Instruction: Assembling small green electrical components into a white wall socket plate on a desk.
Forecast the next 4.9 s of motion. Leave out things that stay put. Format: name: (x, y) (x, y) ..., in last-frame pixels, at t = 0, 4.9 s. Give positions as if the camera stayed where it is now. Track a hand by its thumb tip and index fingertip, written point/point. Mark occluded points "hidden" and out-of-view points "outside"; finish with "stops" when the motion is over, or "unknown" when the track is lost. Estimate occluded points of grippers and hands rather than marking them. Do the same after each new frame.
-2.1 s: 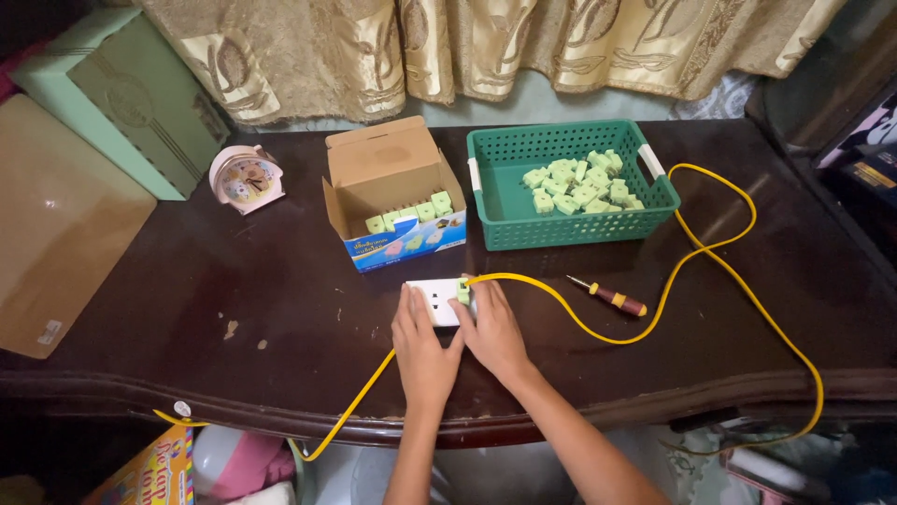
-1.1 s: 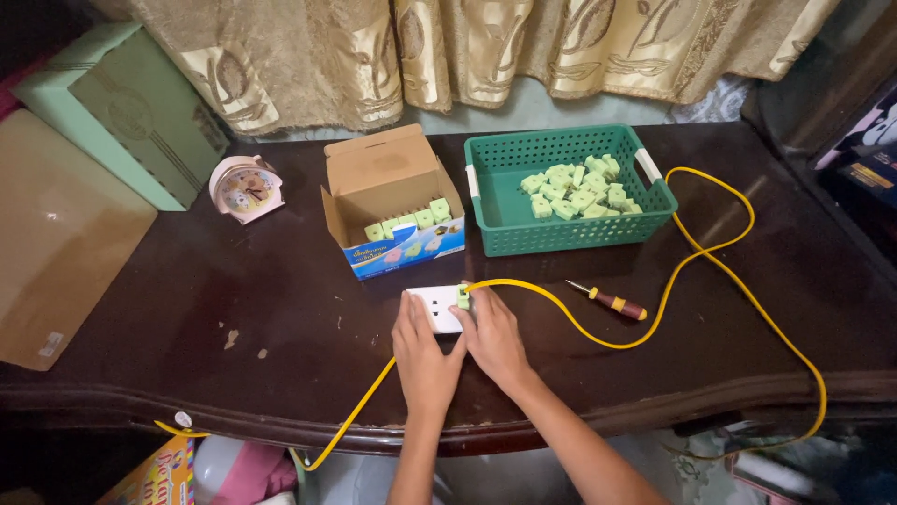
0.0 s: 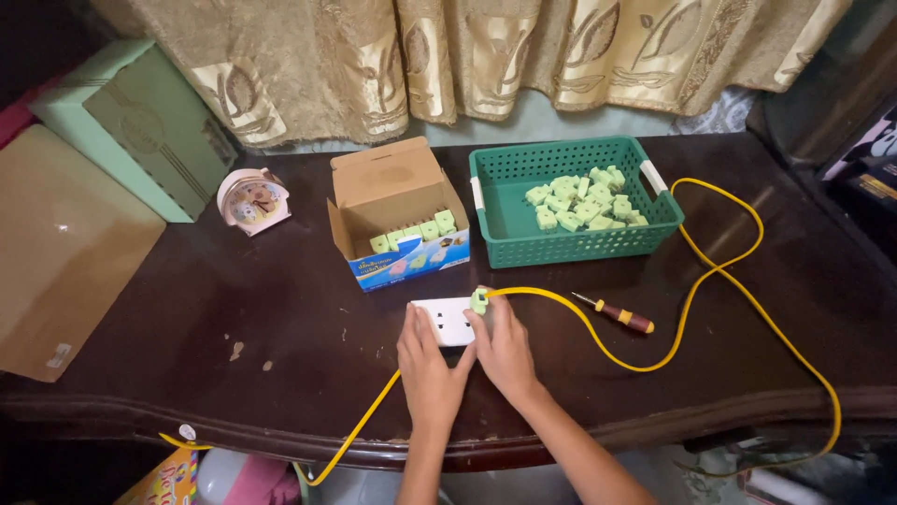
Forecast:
left hand: (471, 342)/(419, 307) (492, 458)/(471, 427)

